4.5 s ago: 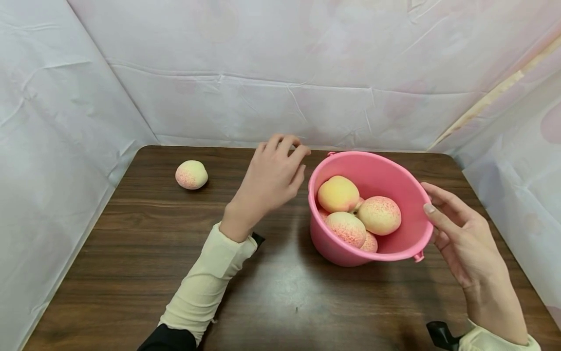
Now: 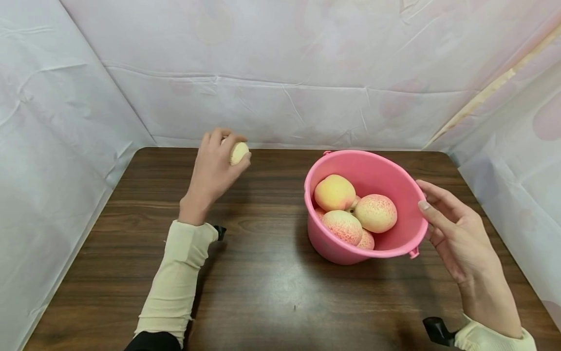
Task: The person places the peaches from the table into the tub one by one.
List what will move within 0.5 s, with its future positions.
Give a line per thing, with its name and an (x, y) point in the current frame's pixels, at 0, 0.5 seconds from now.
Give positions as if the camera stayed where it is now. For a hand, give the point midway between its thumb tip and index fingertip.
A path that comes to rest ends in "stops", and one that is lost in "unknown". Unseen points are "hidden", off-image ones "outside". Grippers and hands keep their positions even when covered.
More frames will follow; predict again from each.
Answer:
pale yellow peach with pink speckles: (236, 153) (274, 147)
left hand: (244, 148) (285, 144)

